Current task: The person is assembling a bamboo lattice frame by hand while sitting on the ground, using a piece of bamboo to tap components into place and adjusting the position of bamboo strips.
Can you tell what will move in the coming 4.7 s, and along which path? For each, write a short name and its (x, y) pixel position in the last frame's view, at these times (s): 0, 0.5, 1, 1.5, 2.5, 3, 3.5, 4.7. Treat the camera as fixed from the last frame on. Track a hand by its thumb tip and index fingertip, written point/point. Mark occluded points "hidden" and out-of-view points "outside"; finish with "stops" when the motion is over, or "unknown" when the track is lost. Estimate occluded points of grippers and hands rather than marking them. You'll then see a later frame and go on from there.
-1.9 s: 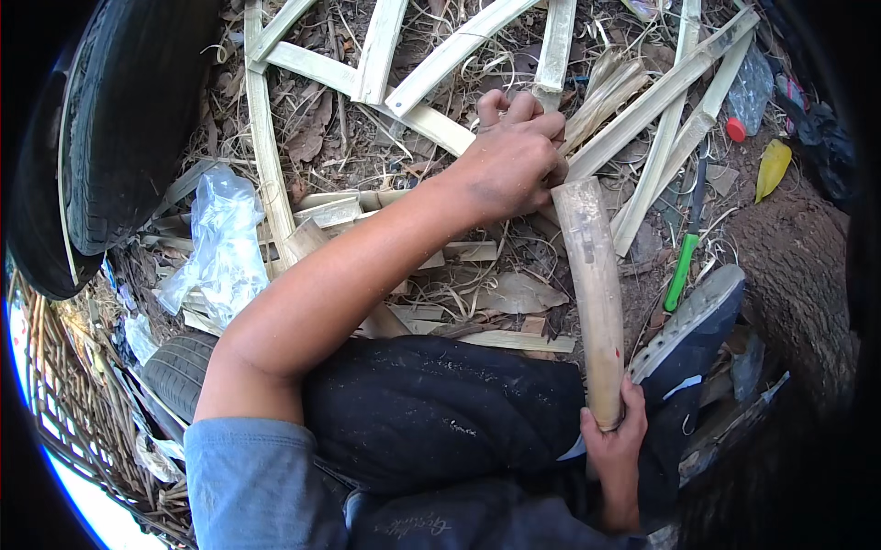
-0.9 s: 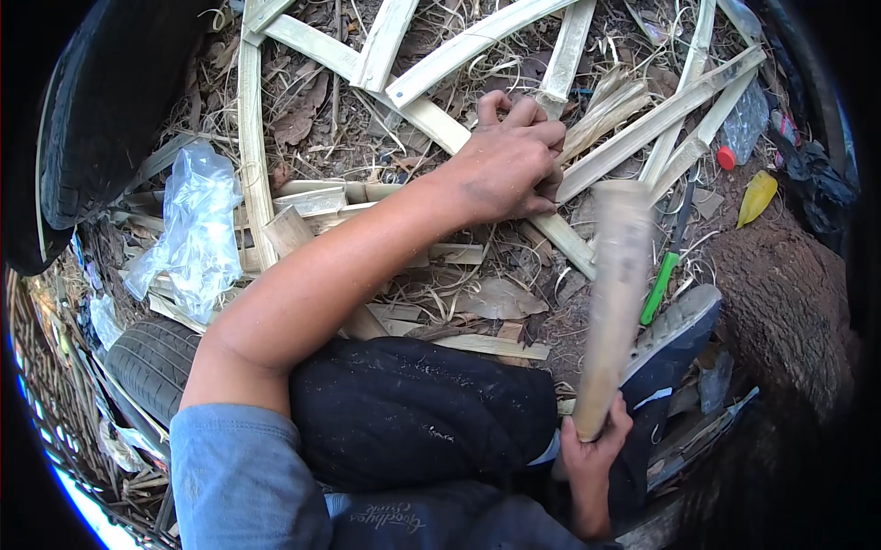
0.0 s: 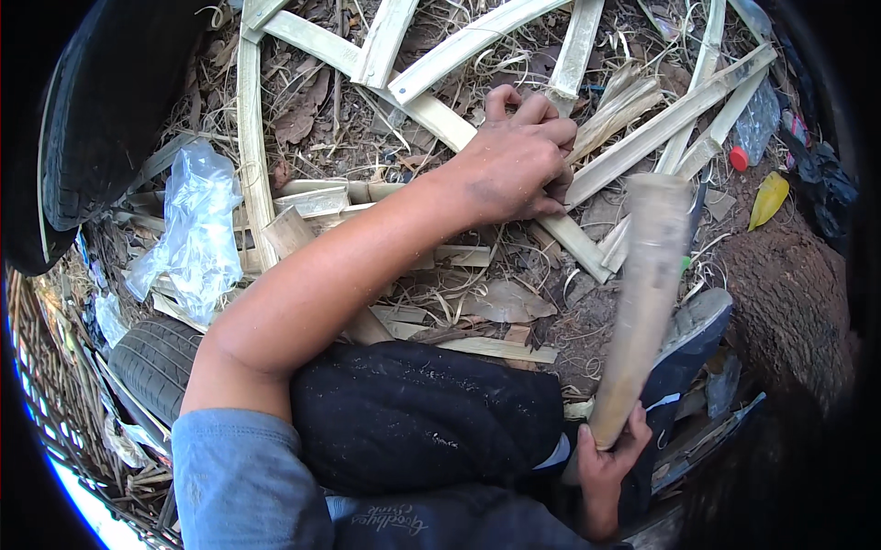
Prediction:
thick bamboo stick mallet: (641, 313) (626, 304) (615, 310) (672, 311) (636, 303) (609, 301) (667, 297) (635, 283)
left hand: (548, 214)/(550, 195) (549, 204)/(550, 187) (547, 205)/(545, 185) (558, 208)/(557, 188) (549, 212)/(591, 166) (524, 208)/(586, 163) (542, 209)/(589, 158) (651, 328)/(624, 302)
right hand: (575, 428)/(615, 398) (582, 427)/(633, 399) (585, 426)/(629, 391) (603, 426)/(654, 396) (589, 421)/(639, 379) (588, 418)/(636, 379) (628, 421)/(679, 376) (651, 256)/(656, 204)

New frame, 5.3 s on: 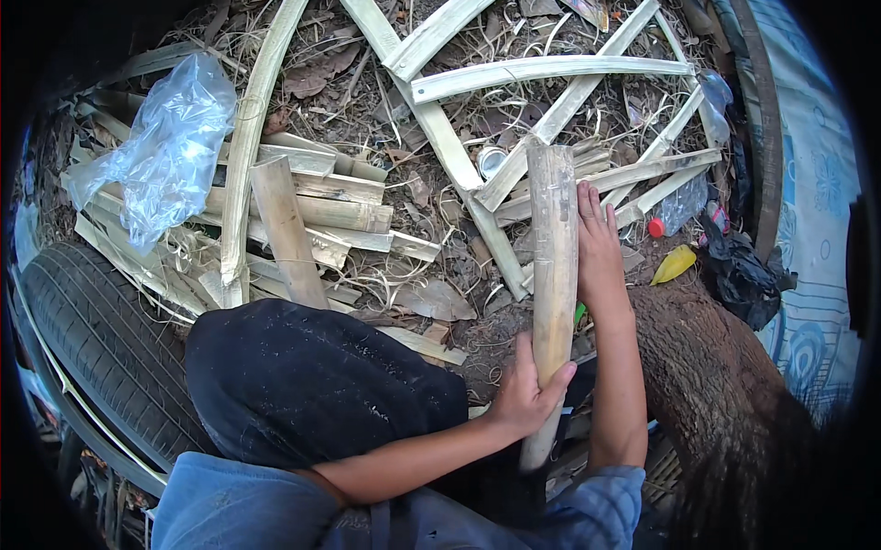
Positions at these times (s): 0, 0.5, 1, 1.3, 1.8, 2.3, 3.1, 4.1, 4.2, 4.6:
thick bamboo stick mallet: (553, 296) (557, 299) (552, 296) (548, 292) (544, 296) (591, 324) (508, 326) (501, 323) (515, 328) (505, 320)
left hand: (569, 366)/(549, 335) (568, 364)/(544, 334) (565, 362)/(543, 333) (563, 358)/(540, 328) (556, 356)/(534, 323) (560, 397)/(564, 348) (537, 213)/(622, 185) unknown
right hand: (574, 236)/(573, 190) (574, 228)/(571, 204) (565, 224)/(560, 196) (560, 219)/(555, 188) (580, 265)/(609, 228) (519, 417)/(570, 367) (507, 428)/(538, 389) (493, 422)/(532, 384) (492, 423)/(533, 388) (486, 419)/(529, 382)

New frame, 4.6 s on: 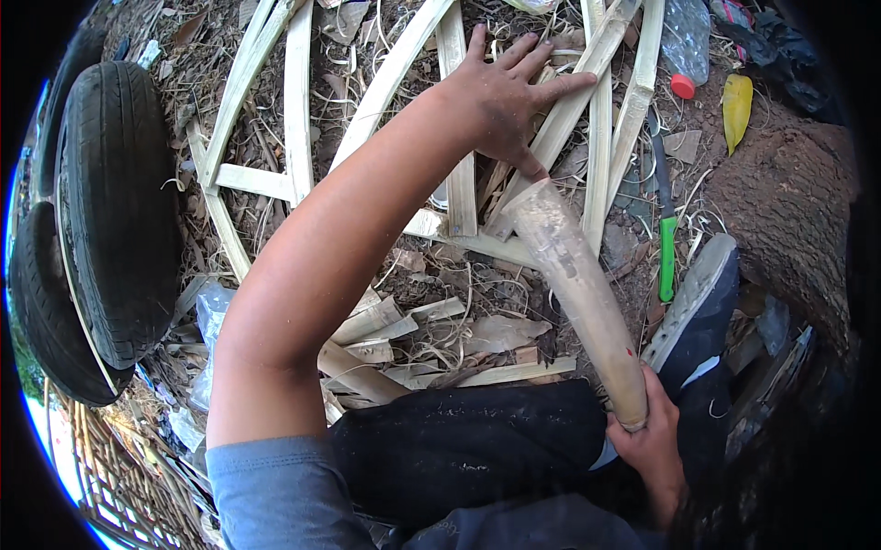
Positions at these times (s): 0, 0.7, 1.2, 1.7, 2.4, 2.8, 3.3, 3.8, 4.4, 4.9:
thick bamboo stick mallet: (589, 305) (598, 305) (570, 311) (603, 281) (592, 292) (593, 296) (607, 293) (544, 360) (602, 283) (575, 332)
right hand: (612, 416)/(640, 360) (611, 417)/(638, 361) (605, 409)/(628, 375) (609, 392)/(641, 332) (620, 407)/(649, 349) (625, 407)/(658, 350) (610, 417)/(646, 364) (633, 432)/(639, 399) (654, 373)/(672, 324) (661, 381)/(669, 331)

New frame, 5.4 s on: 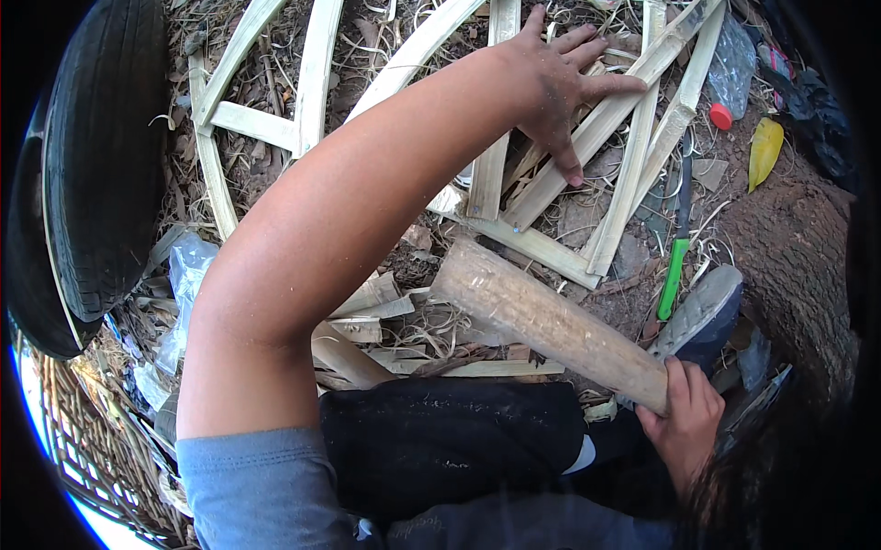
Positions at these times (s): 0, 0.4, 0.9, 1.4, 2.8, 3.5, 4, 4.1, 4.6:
thick bamboo stick mallet: (562, 330) (558, 338) (543, 401) stops
right hand: (644, 403)/(668, 350) (639, 418)/(661, 365) (591, 310)/(591, 289) (562, 234)/(562, 232) (535, 233)/(539, 215) (523, 228)/(525, 225) (523, 229)/(526, 227) (525, 231)/(527, 227) (528, 229)/(535, 225)

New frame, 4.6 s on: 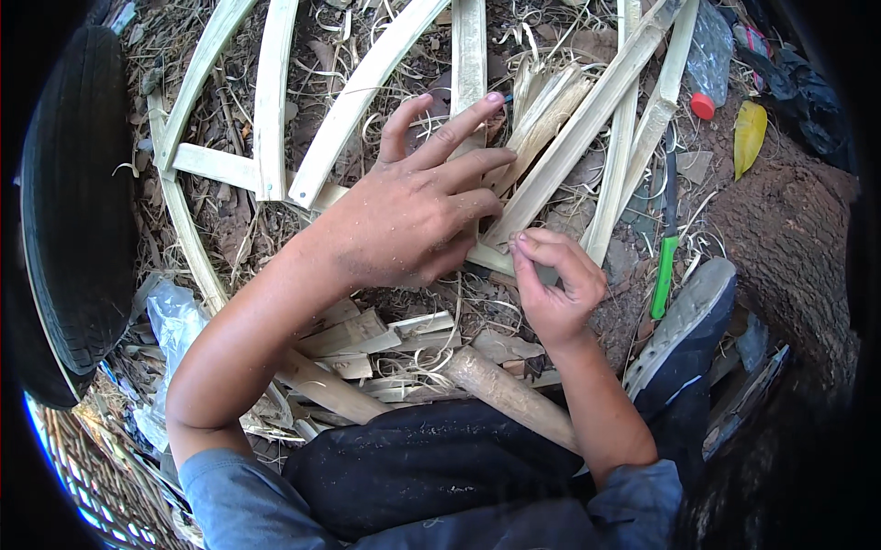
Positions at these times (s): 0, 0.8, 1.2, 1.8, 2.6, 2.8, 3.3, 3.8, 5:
thick bamboo stick mallet: (540, 411) (540, 411) (540, 411) (544, 414) (575, 316) (578, 329) (624, 325) (581, 332) (596, 328)
left hand: (454, 237)/(487, 215) (482, 251)/(487, 240) (483, 250)/(489, 239) (486, 252)/(480, 241) (489, 252)/(487, 237) (488, 253)/(488, 235) (490, 254)/(489, 237) (491, 254)/(485, 237) (503, 249)/(499, 235)
right hand: (515, 246)/(522, 243) (518, 257)/(513, 248) (519, 260)/(513, 245) (562, 457)/(583, 418) (564, 426)/(602, 374) (574, 435)/(613, 380) (578, 437)/(623, 379) (580, 439)/(626, 382) (634, 466)/(696, 404)

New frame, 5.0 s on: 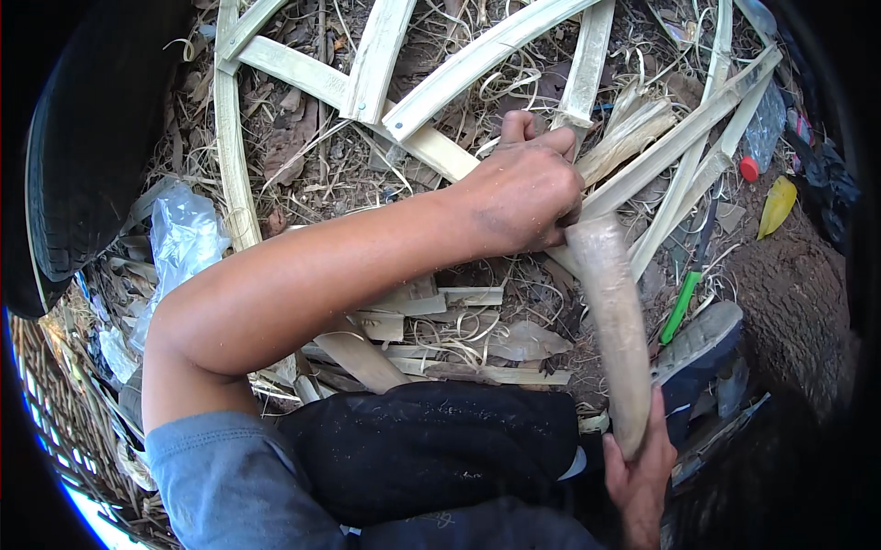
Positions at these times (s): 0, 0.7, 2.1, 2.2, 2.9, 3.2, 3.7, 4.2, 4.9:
thick bamboo stick mallet: (621, 337) (701, 337) (692, 337) (620, 332) (637, 334) (641, 336) (611, 328) (680, 335) (718, 338)
left hand: (559, 242)/(560, 228) (556, 242)/(561, 224) (562, 240)/(578, 220) (558, 243)/(576, 225) (537, 249)/(610, 211) (530, 248)/(608, 212) (532, 244)/(605, 212) stops
right hand: (631, 472)/(696, 421) (615, 440)/(674, 398) (605, 440)/(659, 395) (604, 437)/(657, 389) (595, 434)/(650, 392) (599, 438)/(652, 396) (599, 436)/(641, 400) (611, 436)/(661, 403) (627, 439)/(672, 400)

